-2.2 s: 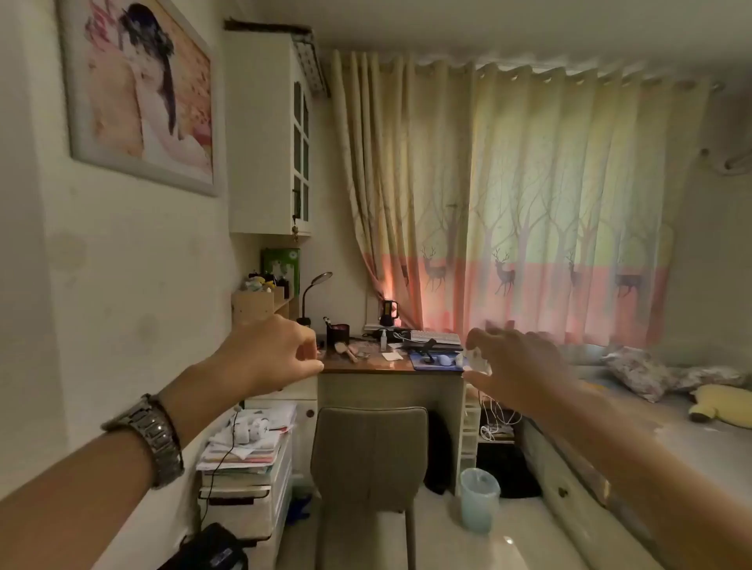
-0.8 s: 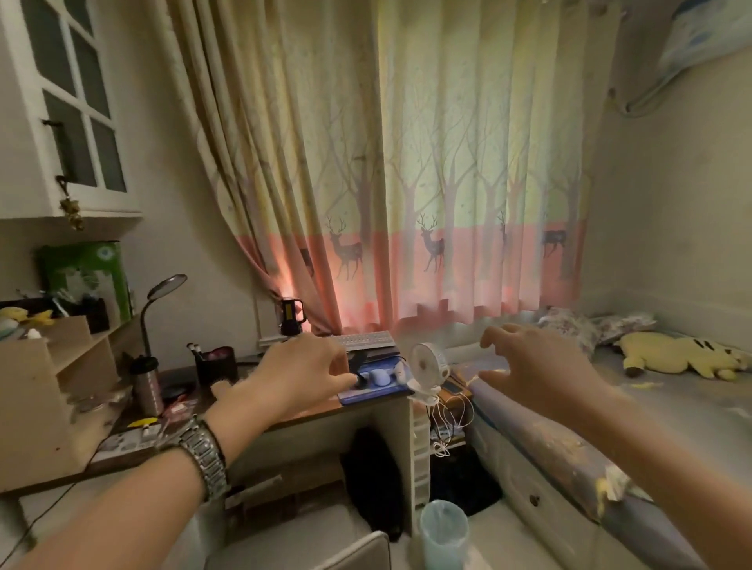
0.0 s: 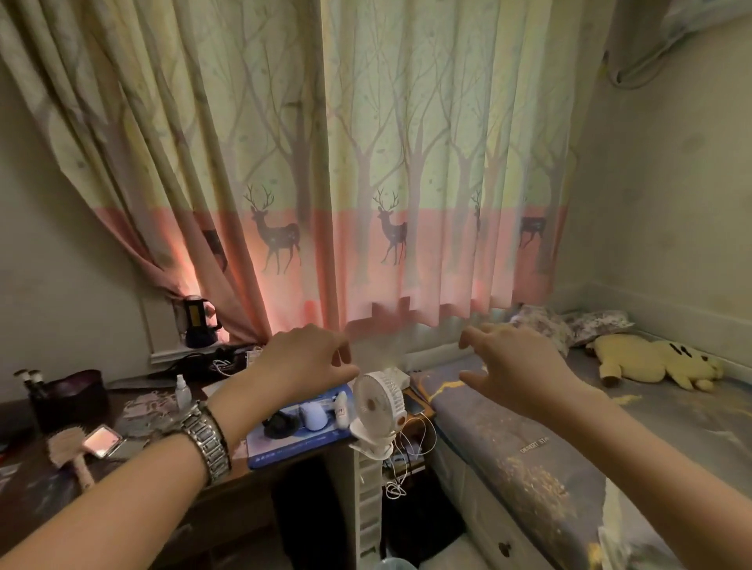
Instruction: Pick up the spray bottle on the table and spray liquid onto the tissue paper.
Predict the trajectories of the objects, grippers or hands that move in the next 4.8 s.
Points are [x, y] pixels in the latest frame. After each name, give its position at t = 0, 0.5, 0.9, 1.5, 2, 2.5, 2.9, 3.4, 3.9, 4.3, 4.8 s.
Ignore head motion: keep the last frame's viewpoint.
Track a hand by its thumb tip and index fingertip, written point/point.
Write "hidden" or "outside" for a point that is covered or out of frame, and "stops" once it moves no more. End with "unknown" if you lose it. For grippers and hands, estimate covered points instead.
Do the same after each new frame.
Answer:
left hand: [363, 365]/[351, 356] [352, 317]/[341, 315] [287, 315]/[275, 318] [224, 311]/[216, 314] [200, 316]/[191, 320] [167, 315]/[160, 318] [124, 347]/[120, 349] [106, 383]/[104, 379] [89, 425]/[84, 424] [94, 417]/[91, 415] [111, 410]/[108, 409]
right hand: [451, 361]/[454, 334] [406, 307]/[404, 288] [330, 309]/[326, 294] [261, 305]/[258, 295] [246, 305]/[244, 297] [210, 309]/[209, 301] [165, 336]/[169, 326] [161, 360]/[166, 349] [152, 408]/[158, 395] [146, 410]/[151, 394] [173, 395]/[178, 369]

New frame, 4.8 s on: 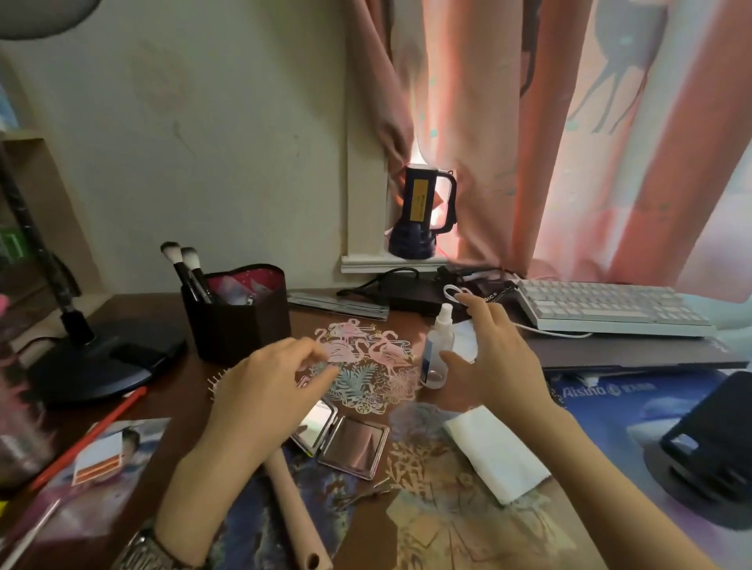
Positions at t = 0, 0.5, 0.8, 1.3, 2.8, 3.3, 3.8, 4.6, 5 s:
small clear spray bottle: [437, 349] [438, 347] [434, 346] [463, 347] [410, 502] [347, 561] [430, 442] [466, 346] [456, 346]
left hand: [342, 364]/[331, 357] [316, 375]/[311, 367] [309, 375]/[302, 367] [283, 370]/[277, 367] [217, 474]/[210, 464] [183, 497]/[176, 488] [240, 452]/[234, 440] [366, 390]/[358, 387] [363, 395]/[353, 390]
right hand: [442, 348]/[456, 292] [424, 341]/[444, 301] [422, 334]/[438, 302] [445, 332]/[445, 286] [389, 517]/[364, 450] outside/[296, 505] [387, 439]/[394, 366] [443, 341]/[472, 286] [432, 344]/[463, 290]

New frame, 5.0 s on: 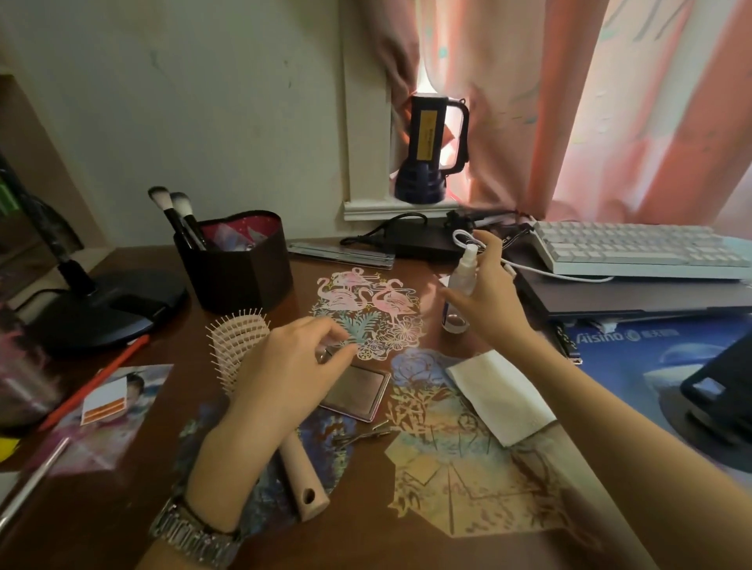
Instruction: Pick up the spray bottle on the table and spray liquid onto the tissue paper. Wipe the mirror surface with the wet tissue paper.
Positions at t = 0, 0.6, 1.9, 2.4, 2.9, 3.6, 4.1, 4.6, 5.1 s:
white folded tissue paper: [502, 396] [502, 396] [466, 347] [437, 341] [443, 342] [457, 344] [455, 338] [422, 364] [423, 376]
folding compact mirror: [347, 388] [347, 388] [347, 388] [336, 378] [372, 384] [396, 400] [397, 392] [387, 384] [377, 387]
left hand: [359, 339]/[350, 335] [358, 344]/[349, 340] [303, 337]/[301, 331] [284, 341]/[299, 326] [324, 340]/[333, 329] [363, 408]/[359, 344] [364, 413]/[364, 339] [367, 410]/[356, 326] [362, 418]/[350, 330]
right hand: [437, 289]/[471, 231] [453, 276]/[497, 214] [472, 337]/[477, 328] [443, 330]/[437, 325] [451, 327]/[451, 335] [468, 329]/[471, 338] [468, 324]/[480, 344] [425, 377]/[400, 352] [414, 411]/[393, 369]

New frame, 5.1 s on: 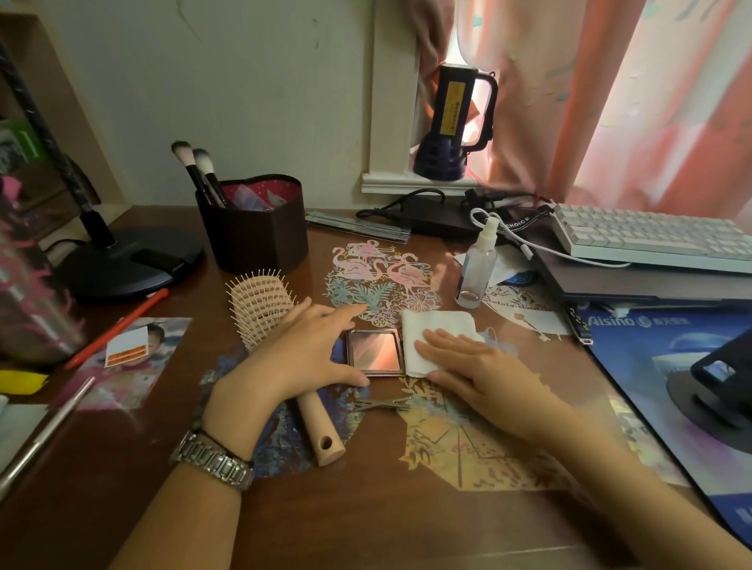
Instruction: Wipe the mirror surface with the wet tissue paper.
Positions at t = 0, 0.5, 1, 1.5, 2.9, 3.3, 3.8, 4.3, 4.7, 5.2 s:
white folded tissue paper: [439, 341] [436, 345] [437, 348] [430, 335] [443, 356] [444, 341] [425, 341] [410, 349] [410, 345] [402, 342]
folding compact mirror: [390, 353] [389, 354] [389, 353] [384, 352] [390, 353] [392, 352] [376, 354] [363, 353] [362, 354] [356, 352]
right hand: [428, 375]/[408, 336] [427, 379]/[406, 342] [427, 383]/[407, 348] [417, 367]/[399, 331] [436, 392]/[414, 352] [435, 372]/[415, 335] [419, 373]/[396, 338] [408, 380]/[381, 350] [403, 378]/[378, 347] [393, 373]/[370, 345]

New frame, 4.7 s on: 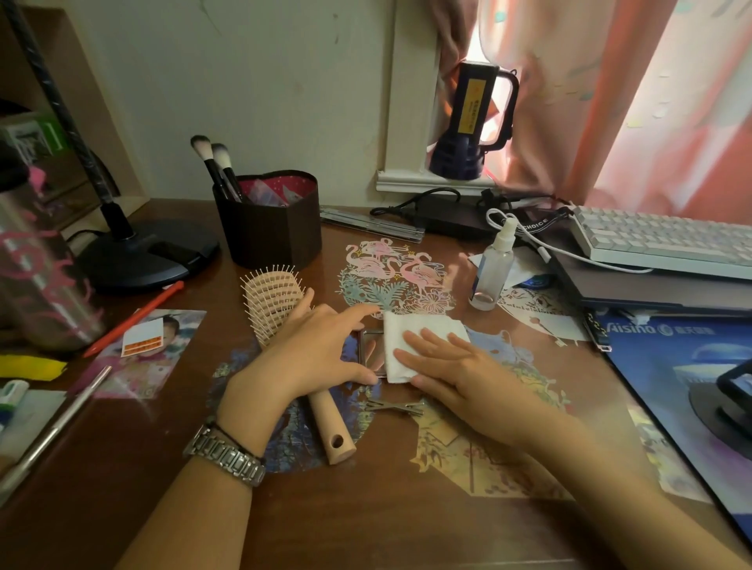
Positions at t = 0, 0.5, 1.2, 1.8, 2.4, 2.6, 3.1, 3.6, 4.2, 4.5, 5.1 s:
white folded tissue paper: [424, 346] [417, 342] [421, 351] [461, 351] [523, 345] [532, 349] [555, 333] stops
folding compact mirror: [374, 353] [368, 351] [372, 352] [404, 352] [417, 351] [418, 352] [417, 348] [443, 341] [449, 336] [450, 340] [446, 348]
left hand: [388, 374]/[386, 297] [386, 374]/[386, 297] [386, 372]/[384, 296] [384, 372]/[382, 296] [385, 372]/[383, 296] [385, 372]/[383, 295] [387, 362]/[379, 297] [446, 347]/[436, 281] [452, 372]/[433, 253] [429, 357]/[404, 248] [407, 357]/[405, 301]
right hand: [415, 378]/[390, 346] [405, 374]/[382, 344] [420, 384]/[392, 354] [461, 379]/[439, 354] [515, 372]/[494, 343] [491, 377]/[484, 326] [456, 371]/[451, 321] [457, 372]/[453, 318] [433, 343]/[434, 264] [456, 361]/[449, 285] [454, 374]/[454, 320]

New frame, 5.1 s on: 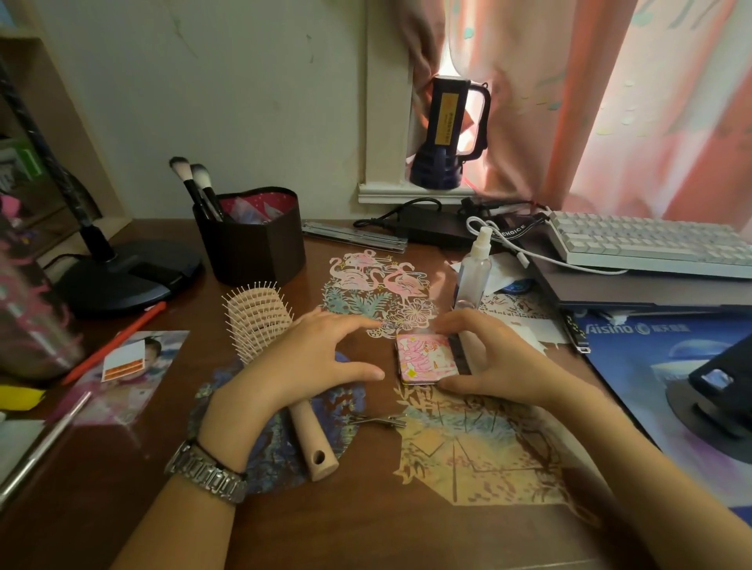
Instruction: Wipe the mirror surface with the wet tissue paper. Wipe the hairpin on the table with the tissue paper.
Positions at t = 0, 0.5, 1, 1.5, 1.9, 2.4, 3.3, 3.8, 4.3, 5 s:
white folded tissue paper: [512, 343] [512, 343] [490, 355] [500, 361] [500, 358] [499, 358] [443, 389] [411, 399] [418, 401] [408, 406]
folding compact mirror: [427, 357] [412, 323] stops
metal hairpin: [377, 421] [377, 421] [377, 421] [391, 420] [392, 413] [399, 400] [397, 384] hidden hidden hidden
left hand: [387, 368]/[385, 313] [380, 365]/[377, 315] [386, 384]/[382, 361] [391, 417]/[395, 406] [404, 383]/[418, 384] [404, 418]/[395, 395] [397, 382]/[389, 369] [391, 375]/[387, 368] stops
right hand: [436, 383]/[435, 329] [396, 340]/[444, 311] [466, 374]/[489, 339] [482, 374]/[476, 353] [487, 374]/[477, 356] [485, 376]/[478, 356] [424, 406]/[416, 374] [398, 415]/[385, 376] [393, 438]/[389, 373] [382, 448]/[380, 369]

